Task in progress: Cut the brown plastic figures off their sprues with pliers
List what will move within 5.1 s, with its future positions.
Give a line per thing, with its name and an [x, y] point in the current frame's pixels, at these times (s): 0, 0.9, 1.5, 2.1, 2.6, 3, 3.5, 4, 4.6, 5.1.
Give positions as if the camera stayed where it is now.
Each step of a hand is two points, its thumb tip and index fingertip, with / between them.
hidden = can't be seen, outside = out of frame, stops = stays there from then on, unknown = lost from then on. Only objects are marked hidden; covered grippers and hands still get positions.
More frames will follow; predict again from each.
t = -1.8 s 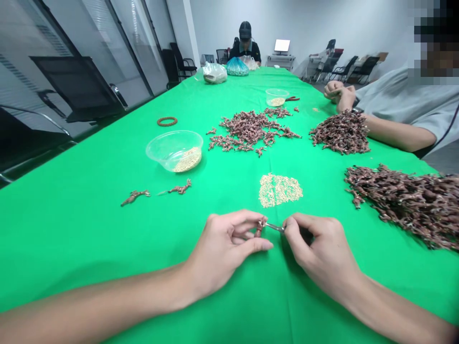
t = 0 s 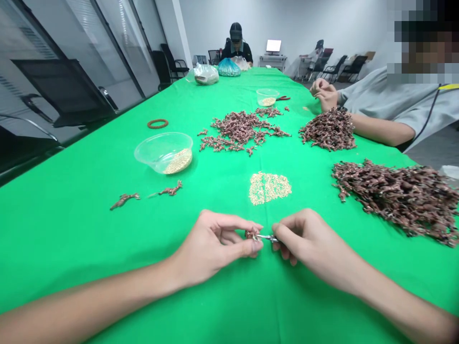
brown plastic figure: [252, 235] [250, 236] [249, 237] [246, 224] [246, 230] [246, 231] [246, 234] [246, 238] [247, 231] [247, 227]
left hand: [263, 248]/[261, 234] [261, 247]/[258, 236] [263, 249]/[259, 238] [258, 240]/[261, 223] [258, 241]/[265, 227] [258, 241]/[266, 229] [257, 242]/[264, 228] [254, 244]/[265, 231] [258, 241]/[257, 227] [256, 239]/[259, 224]
right hand: [274, 232]/[278, 255] [271, 228]/[278, 257] [267, 229]/[281, 260] [266, 228]/[278, 261] [264, 228]/[278, 262] [263, 229]/[278, 262] [265, 230]/[277, 264] [264, 232]/[277, 265] [266, 227]/[278, 260] [267, 222]/[275, 258]

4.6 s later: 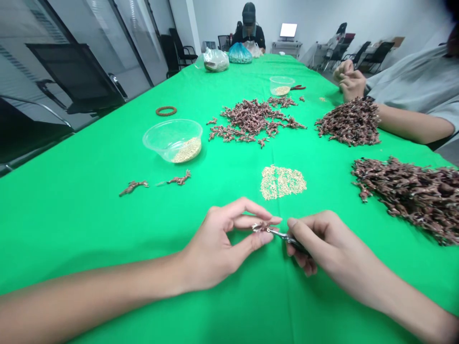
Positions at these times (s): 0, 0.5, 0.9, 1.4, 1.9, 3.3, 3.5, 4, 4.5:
black-handled pliers: [290, 240] [290, 236] [297, 220] [291, 224] [292, 226] [290, 226] [289, 226] [288, 226] [292, 242]
brown plastic figure: [261, 227] [261, 222] [263, 215] [262, 218] [262, 221] [261, 221] [260, 221] [260, 223] [265, 230]
left hand: [274, 239]/[273, 223] [272, 236]/[274, 221] [272, 235]/[267, 217] [272, 242]/[266, 221] [275, 245]/[268, 223] [275, 246]/[265, 221] [276, 246]/[267, 224] [274, 248]/[268, 226] [279, 253]/[272, 230]
right hand: [282, 224]/[294, 260] [284, 218]/[290, 257] [301, 217]/[301, 221] [294, 225]/[298, 216] [293, 225]/[298, 218] [293, 224]/[297, 219] [292, 224]/[295, 219] [293, 222]/[296, 224] [284, 226]/[295, 271]

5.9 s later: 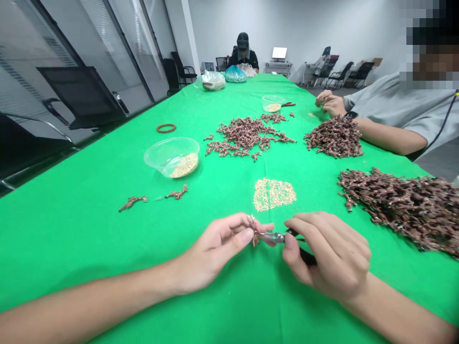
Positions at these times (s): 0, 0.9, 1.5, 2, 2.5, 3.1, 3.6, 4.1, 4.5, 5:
black-handled pliers: [285, 238] [284, 247] [282, 249] [286, 234] [281, 239] [280, 250] [279, 237] [277, 238] [280, 251] [279, 237]
brown plastic figure: [255, 232] [256, 244] [258, 240] [254, 234] [254, 239] [257, 236] [253, 237] [252, 237] [259, 237] [254, 237]
left hand: [256, 231]/[265, 238] [260, 239]/[265, 252] [261, 245]/[274, 251] [258, 232]/[267, 243] [260, 236]/[266, 249] [261, 242]/[275, 244] [259, 234]/[267, 246] [257, 233]/[266, 245] [261, 242]/[275, 246] [259, 232]/[271, 245]
right hand: [287, 238]/[287, 229] [283, 251]/[288, 244] [284, 239]/[298, 263] [289, 230]/[289, 233] [285, 237]/[284, 232] [277, 236]/[289, 269] [281, 235]/[282, 229] [280, 236]/[283, 236] [272, 235]/[283, 272] [283, 231]/[281, 233]

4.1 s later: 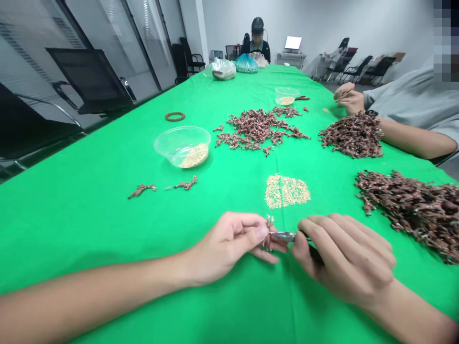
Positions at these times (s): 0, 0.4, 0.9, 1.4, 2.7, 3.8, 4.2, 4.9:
black-handled pliers: [294, 237] [295, 250] [297, 236] [296, 239] [296, 238] [290, 242] [296, 238] [294, 235]
left hand: [275, 231]/[284, 243] [279, 240]/[292, 245] [277, 229]/[288, 244] [277, 230]/[284, 248] [276, 230]/[288, 249] [272, 236]/[285, 240] [273, 228]/[286, 237] [274, 228]/[285, 246]
right hand: [298, 235]/[301, 235] [288, 234]/[298, 272] [301, 230]/[300, 232] [298, 236]/[300, 232] [298, 235]/[299, 231] [290, 234]/[304, 262] [296, 229]/[299, 246] [298, 232]/[296, 230]

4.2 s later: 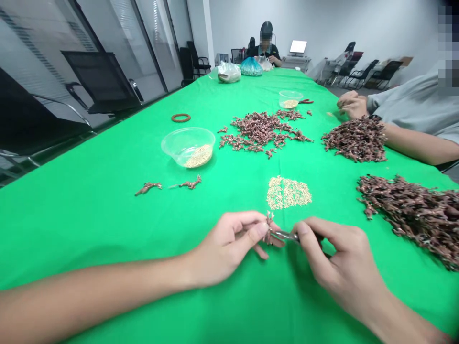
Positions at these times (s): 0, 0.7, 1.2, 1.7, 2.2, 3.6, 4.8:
black-handled pliers: [296, 238] [294, 235] [293, 236] [290, 239] [292, 252] [298, 261] [298, 241]
brown plastic figure: [269, 229] [268, 233] [268, 235] [268, 233] [270, 235] [275, 238] [270, 235]
left hand: [273, 227]/[285, 237] [274, 227]/[284, 245] [275, 228]/[284, 246] [272, 233]/[284, 243] [270, 243]/[285, 245] [272, 250]/[287, 246] [286, 260]/[284, 249]
right hand: [296, 229]/[298, 246] [297, 232]/[296, 231] [295, 232]/[296, 231] [295, 234]/[299, 250] [287, 239]/[294, 271] [287, 237]/[299, 287] [301, 239]/[300, 234]

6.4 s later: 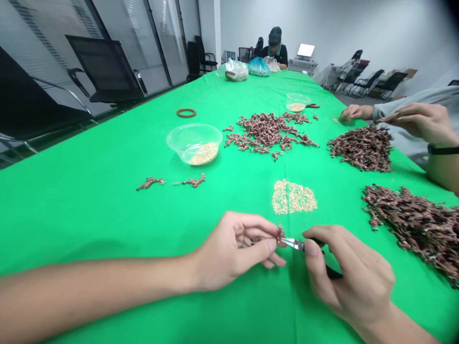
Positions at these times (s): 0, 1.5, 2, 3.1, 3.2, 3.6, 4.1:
black-handled pliers: [303, 247] [328, 243] [315, 252] [294, 245] [292, 245] [294, 241] [304, 230]
brown plastic figure: [276, 237] [277, 238] [284, 246] [307, 227] [322, 215] hidden hidden
left hand: [286, 247]/[285, 243] [287, 252]/[287, 241] [288, 253]/[296, 243] [314, 240]/[318, 233] [330, 234]/[332, 225] [434, 198]/[423, 186] outside/[437, 187]
right hand: [308, 243]/[305, 240] [332, 237]/[327, 238] [319, 245]/[315, 246] [296, 243]/[301, 240] [296, 242]/[300, 238] [299, 237]/[299, 229] [304, 231]/[302, 224]

